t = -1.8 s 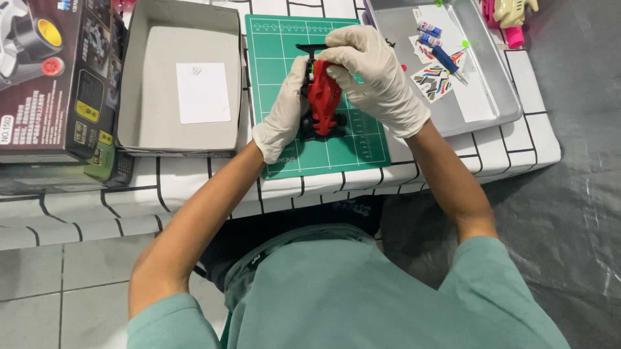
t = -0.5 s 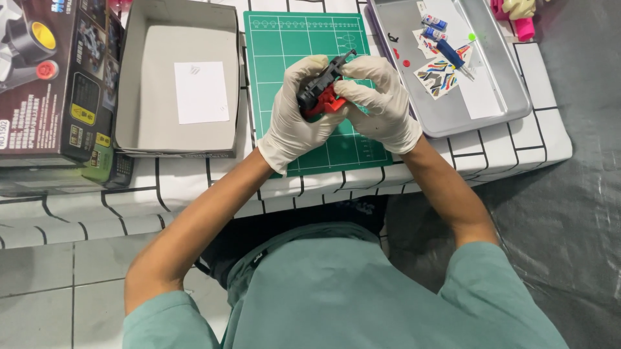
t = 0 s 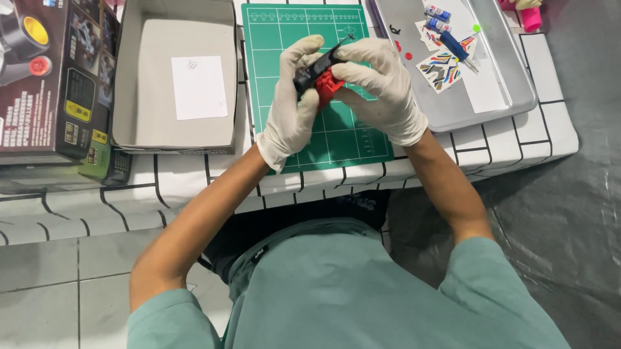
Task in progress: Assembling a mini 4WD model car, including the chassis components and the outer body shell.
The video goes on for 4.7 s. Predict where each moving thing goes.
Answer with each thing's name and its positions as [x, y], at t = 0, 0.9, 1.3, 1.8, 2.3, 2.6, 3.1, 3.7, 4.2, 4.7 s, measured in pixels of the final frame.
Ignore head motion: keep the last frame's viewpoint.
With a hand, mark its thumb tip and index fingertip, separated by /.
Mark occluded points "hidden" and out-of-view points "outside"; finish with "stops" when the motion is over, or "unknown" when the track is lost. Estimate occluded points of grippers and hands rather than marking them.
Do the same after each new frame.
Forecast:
left hand: [313, 93]/[315, 43] [298, 50]/[333, 58] [294, 49]/[332, 59] [310, 63]/[325, 38] [345, 102]/[324, 64] [343, 101]/[322, 66] [337, 87]/[318, 56] [329, 75]/[320, 44] stops
right hand: [328, 84]/[335, 69] [331, 61]/[328, 43] [330, 63]/[328, 43] [327, 81]/[332, 53] [332, 89]/[339, 78] [332, 95]/[335, 82] [327, 88]/[334, 63] [422, 30]/[415, 25] [405, 25]/[402, 29] [344, 69]/[342, 58]

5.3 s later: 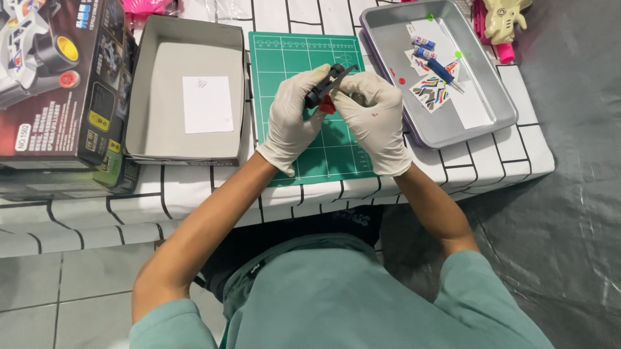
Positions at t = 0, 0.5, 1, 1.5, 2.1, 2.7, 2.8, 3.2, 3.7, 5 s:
red and black mini 4WD car: [327, 90] [330, 89] [328, 97] [327, 96] [307, 112] [302, 108] [308, 112] [325, 125] [326, 132] [322, 129]
small red roller: [402, 80] [402, 80] [402, 80] [402, 80] [402, 80] [402, 80] [402, 80] hidden hidden [361, 147]
left hand: [326, 96]/[324, 74] [339, 99]/[327, 72] [332, 102]/[327, 77] [334, 100]/[326, 74] [325, 84]/[289, 64] [320, 143]/[280, 99] [313, 147]/[287, 99] [304, 160]/[315, 109] [304, 156]/[299, 102] [301, 157]/[299, 105]
right hand: [334, 91]/[336, 90] [356, 89]/[358, 66] [337, 94]/[322, 74] [342, 89]/[329, 68] [431, 50]/[433, 25] [434, 72]/[429, 70] [428, 77]/[425, 74] [410, 91]/[398, 83] [406, 82]/[403, 83] [355, 147]/[354, 138]

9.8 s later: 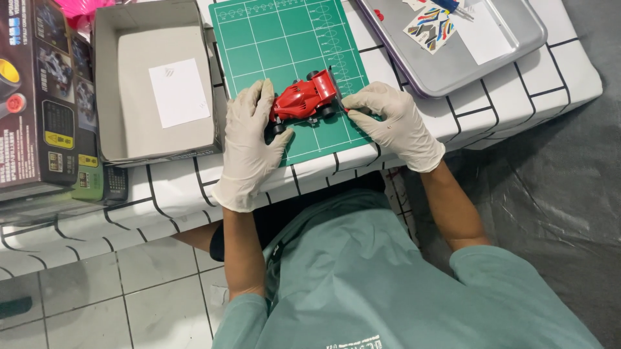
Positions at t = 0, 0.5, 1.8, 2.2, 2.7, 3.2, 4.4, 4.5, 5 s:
small red roller: [346, 110] [346, 111] hidden [348, 122] stops
small red roller: [379, 15] [379, 15] [379, 15] [379, 15] [377, 7] hidden hidden hidden [340, 81]
left hand: [292, 132]/[271, 83] [291, 133]/[271, 83] [291, 133]/[273, 84] [289, 130]/[278, 86] [286, 126]/[284, 83] [277, 126]/[283, 82] [273, 124]/[283, 82] stops
right hand: [347, 113]/[342, 103] [350, 112]/[343, 106] [364, 101]/[345, 107] [392, 89]/[377, 86] [382, 12]/[376, 11] unknown

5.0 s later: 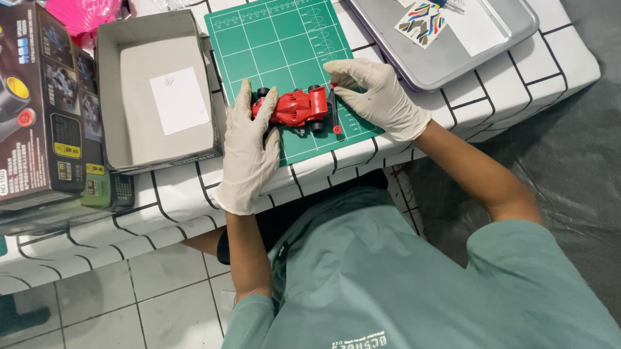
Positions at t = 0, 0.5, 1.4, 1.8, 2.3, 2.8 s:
right hand: [334, 91]/[326, 68] [336, 87]/[328, 64] [333, 84]/[326, 70] [332, 86]/[328, 74] [333, 89]/[326, 73] [350, 86]/[327, 66]

